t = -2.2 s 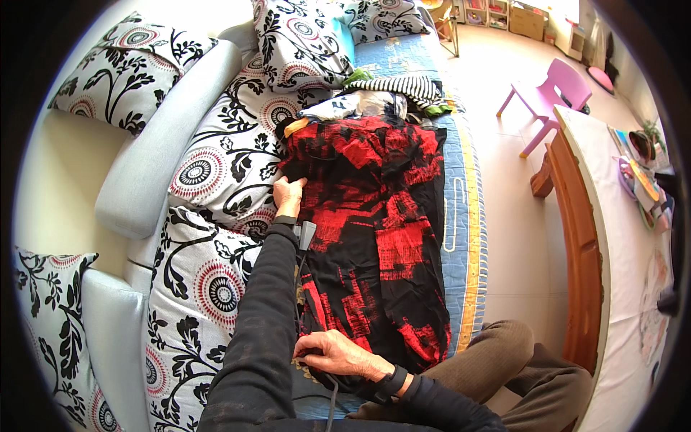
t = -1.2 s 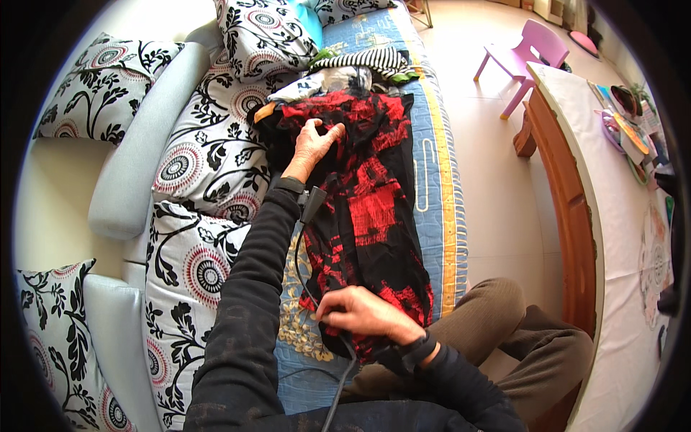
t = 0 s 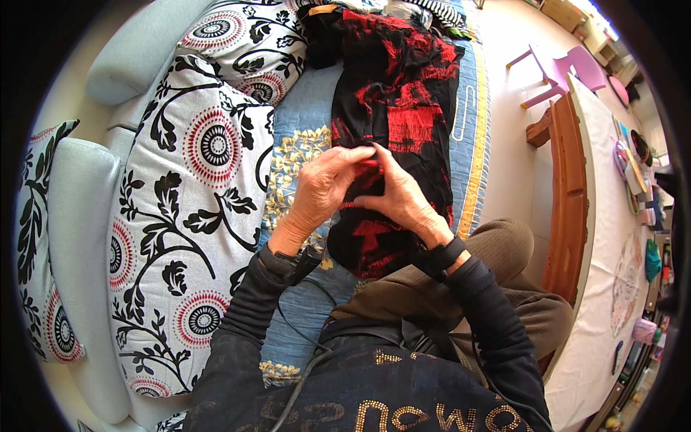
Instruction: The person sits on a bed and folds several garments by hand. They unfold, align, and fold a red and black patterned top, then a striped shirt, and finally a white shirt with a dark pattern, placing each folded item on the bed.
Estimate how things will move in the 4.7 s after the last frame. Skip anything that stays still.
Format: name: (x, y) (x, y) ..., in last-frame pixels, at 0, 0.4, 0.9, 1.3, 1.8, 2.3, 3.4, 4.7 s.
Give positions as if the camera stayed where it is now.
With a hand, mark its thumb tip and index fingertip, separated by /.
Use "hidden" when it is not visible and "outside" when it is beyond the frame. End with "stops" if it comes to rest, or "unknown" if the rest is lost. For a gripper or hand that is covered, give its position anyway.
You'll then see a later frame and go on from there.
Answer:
left hand: (355, 168)/(364, 151) (357, 243)/(356, 216) (329, 265)/(329, 247) (328, 269)/(332, 256) (351, 237)/(339, 223) (335, 257)/(331, 251) (355, 183)/(358, 154) (362, 189)/(357, 152)
right hand: (359, 201)/(369, 149) (451, 188)/(455, 178) (456, 192)/(462, 188) (465, 201)/(470, 196) (368, 148)/(380, 156) (387, 144)/(391, 150) (383, 64)/(414, 64) (355, 31)/(371, 13)

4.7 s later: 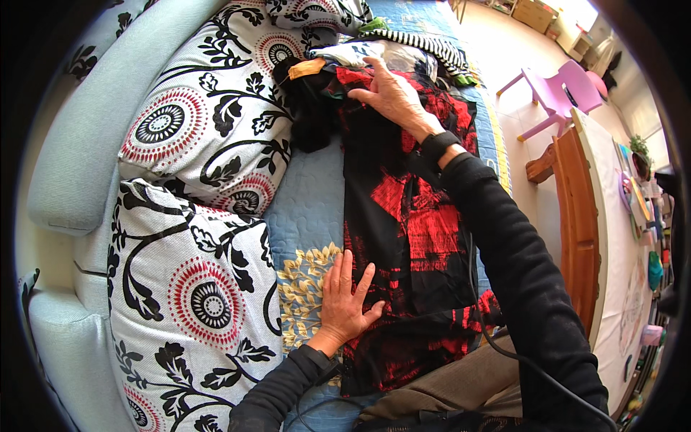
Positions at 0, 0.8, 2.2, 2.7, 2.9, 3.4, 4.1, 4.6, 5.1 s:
red and black patterned top: (408, 221) (408, 226) (416, 260) (420, 288) (419, 285) (403, 259) (400, 252) (414, 275) (415, 275)
left hand: (382, 301)/(372, 264) (387, 303)/(369, 262) (384, 378)/(380, 365) (376, 370)/(379, 362) (370, 373)/(370, 368) (360, 366)/(350, 350) (364, 368)/(349, 348) (351, 356)/(351, 344) (362, 395)/(372, 363)
right hand: (350, 95)/(366, 66) (358, 88)/(362, 79) (491, 319)/(497, 306) (539, 282)/(525, 288) (508, 252)/(487, 252) (410, 228)/(411, 222) (388, 219)/(409, 206) (398, 248)/(396, 234) (465, 347)/(458, 342)

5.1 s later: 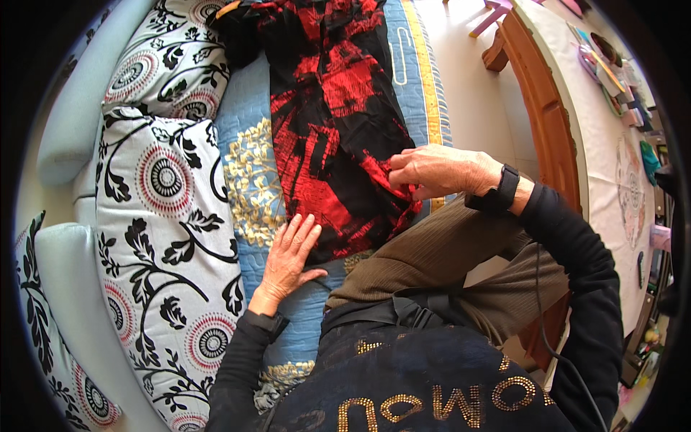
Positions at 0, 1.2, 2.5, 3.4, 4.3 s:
left hand: (325, 273)/(320, 226) (404, 227)/(395, 219) (381, 245)/(383, 244) (363, 168)/(369, 165) (342, 153)/(340, 157)
right hand: (414, 193)/(402, 187) (468, 184)/(466, 177) (404, 180)/(415, 183) (401, 190)/(389, 190) (378, 203)/(380, 203)

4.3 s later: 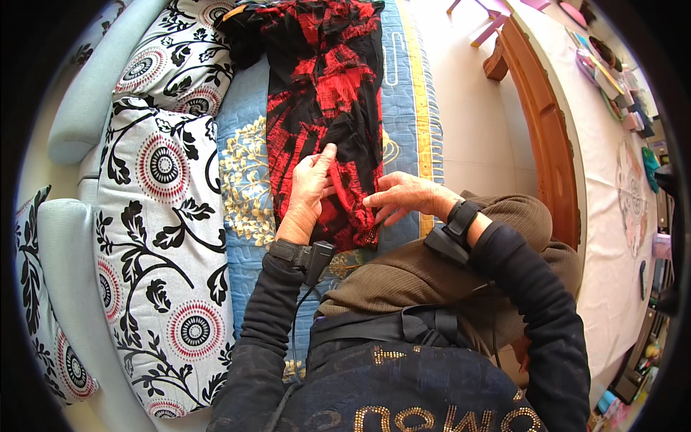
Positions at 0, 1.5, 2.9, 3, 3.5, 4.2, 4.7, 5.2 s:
red and black patterned top: (326, 117) (323, 108) (315, 125) (324, 116) (340, 121) (337, 121) (339, 117) (335, 102)
left hand: (332, 151)/(331, 156) (296, 237)/(310, 224) (227, 103)/(253, 93) (248, 69)/(269, 65) (317, 97)/(306, 69) (320, 154)/(305, 116) (313, 196)/(309, 163) (282, 170)/(290, 153)
right hand: (364, 201)/(369, 202) (369, 217)/(357, 211) (389, 76)/(365, 78) (379, 55)/(364, 59) (347, 87)/(344, 57) (362, 164)/(340, 131) (382, 193)/(359, 157) (390, 148)/(385, 144)

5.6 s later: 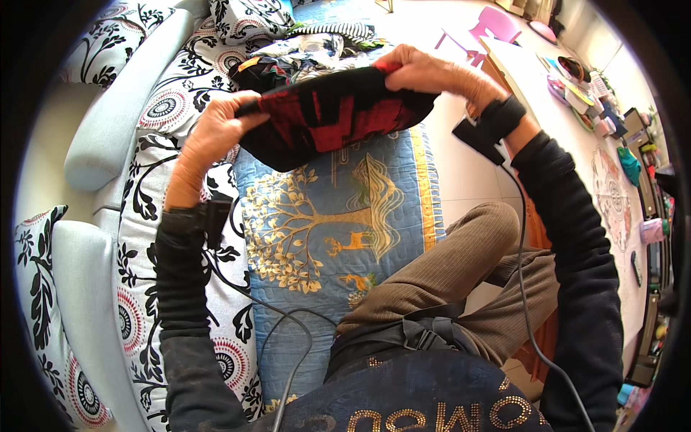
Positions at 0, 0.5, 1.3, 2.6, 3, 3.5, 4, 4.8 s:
red and black patterned top: (335, 113) (346, 141) (356, 170) (362, 180) (353, 151) (350, 156) (353, 161) (352, 162)
left hand: (267, 119)/(274, 107) (258, 83)/(272, 74) (306, 195)/(316, 177) (315, 176)/(313, 161) (302, 156)/(307, 141) (298, 193)/(312, 175) (337, 161)/(315, 136) (290, 152)/(286, 169)
right hand: (391, 87)/(375, 90) (394, 49)/(379, 48) (417, 180)/(399, 173) (399, 157)/(396, 133) (404, 131)/(395, 112) (420, 166)/(403, 161) (368, 159)/(364, 132) (377, 138)/(381, 110)

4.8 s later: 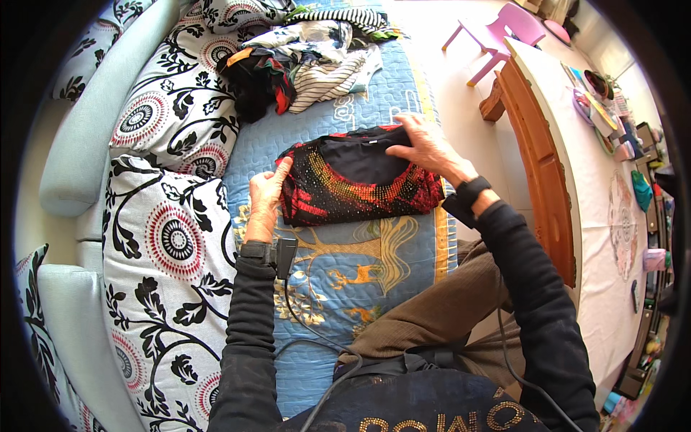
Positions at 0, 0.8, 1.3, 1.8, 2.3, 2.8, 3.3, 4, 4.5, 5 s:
red and black patterned top: (360, 177) (377, 162) (542, 206) (549, 338) outside outside outside outside outside outside
left hand: (288, 161)/(283, 180) (322, 147)/(318, 129) (458, 120)/(476, 109) (573, 238)/(583, 239) (564, 416)/(565, 422) outside (604, 296)/(603, 284) (574, 253)/(567, 251) (558, 241)/(554, 234) (533, 218)/(531, 215)
right hand: (389, 151)/(396, 117) (422, 168)/(412, 150) (568, 279)/(572, 229) (545, 386)/(553, 367) outside outside outside outside outside outside

